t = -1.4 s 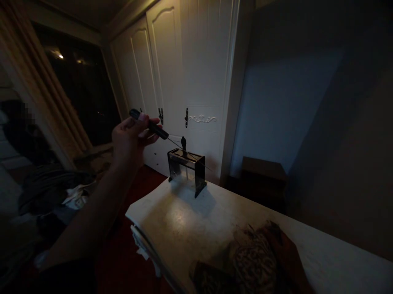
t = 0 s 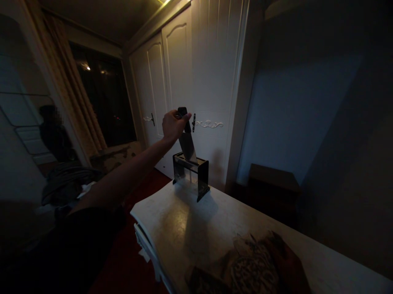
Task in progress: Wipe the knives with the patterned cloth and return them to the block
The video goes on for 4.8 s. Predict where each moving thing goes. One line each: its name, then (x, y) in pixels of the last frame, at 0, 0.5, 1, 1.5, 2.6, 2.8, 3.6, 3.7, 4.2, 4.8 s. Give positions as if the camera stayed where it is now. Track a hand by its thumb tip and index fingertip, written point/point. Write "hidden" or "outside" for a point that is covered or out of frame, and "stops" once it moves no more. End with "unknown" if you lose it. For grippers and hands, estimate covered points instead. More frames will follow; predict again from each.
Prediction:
cleaver with black handle: (186, 140) (190, 145) (192, 157) (194, 166) (194, 168) (194, 168) (198, 165) stops
patterned cloth: (249, 270) (246, 271) (245, 270) (247, 272) (245, 277) (246, 276) (249, 290) (250, 289) (274, 266) (295, 252)
left hand: (189, 115)/(185, 116) (196, 119)/(191, 121) (202, 139)/(197, 140) (201, 151)/(196, 151) (202, 152)/(195, 152) (199, 148)/(194, 146) (250, 247)/(253, 223) (250, 268)/(258, 229) (252, 280)/(259, 234) (246, 232)/(246, 224)
right hand: (266, 239)/(267, 237) (266, 239)/(266, 237) (266, 239)/(267, 238) (267, 239)/(268, 238) (266, 239)/(267, 237) (267, 240)/(267, 238) (269, 235)/(269, 235) (275, 235)/(275, 234) (318, 244)/(320, 246) (389, 252)/outside

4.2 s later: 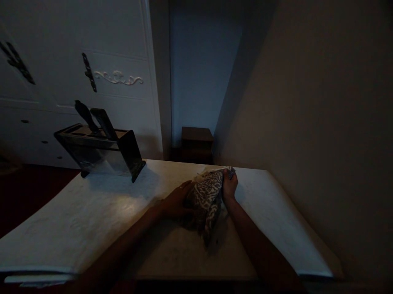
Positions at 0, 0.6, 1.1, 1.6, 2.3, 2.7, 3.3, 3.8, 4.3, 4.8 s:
patterned cloth: (208, 198) (216, 182) (205, 183) (202, 192) (202, 192) (227, 183) (264, 205) (295, 223) (270, 203) (270, 203)
left hand: (196, 215)/(195, 183) (186, 186)/(185, 180) unknown
right hand: (226, 170)/(225, 171) (250, 159)/(251, 160) (189, 192)/(187, 185) (196, 193)/(204, 171) (206, 185)/(198, 173) (230, 173)/(228, 160) (265, 198)/(251, 184) (294, 210)/(275, 195) (244, 196)/(235, 183) (206, 183)/(207, 195)

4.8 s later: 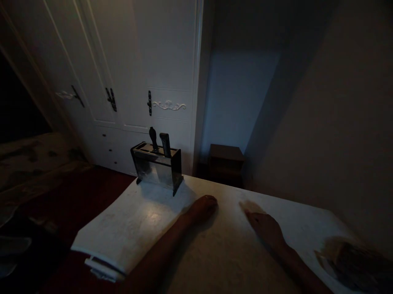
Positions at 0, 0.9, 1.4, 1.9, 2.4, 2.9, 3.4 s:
black and steel knife block: (157, 167) (157, 167) (157, 167) (166, 171) (173, 174) (201, 179) hidden
left hand: (214, 209)/(218, 208) (210, 198)/(213, 198) (129, 166)/(129, 164) unknown
right hand: (247, 210)/(247, 225) (247, 210)/(246, 218) (246, 209)/(245, 217) (246, 209)/(245, 216) (245, 208)/(245, 216) (241, 214)/(244, 225) (231, 229)/(236, 237)

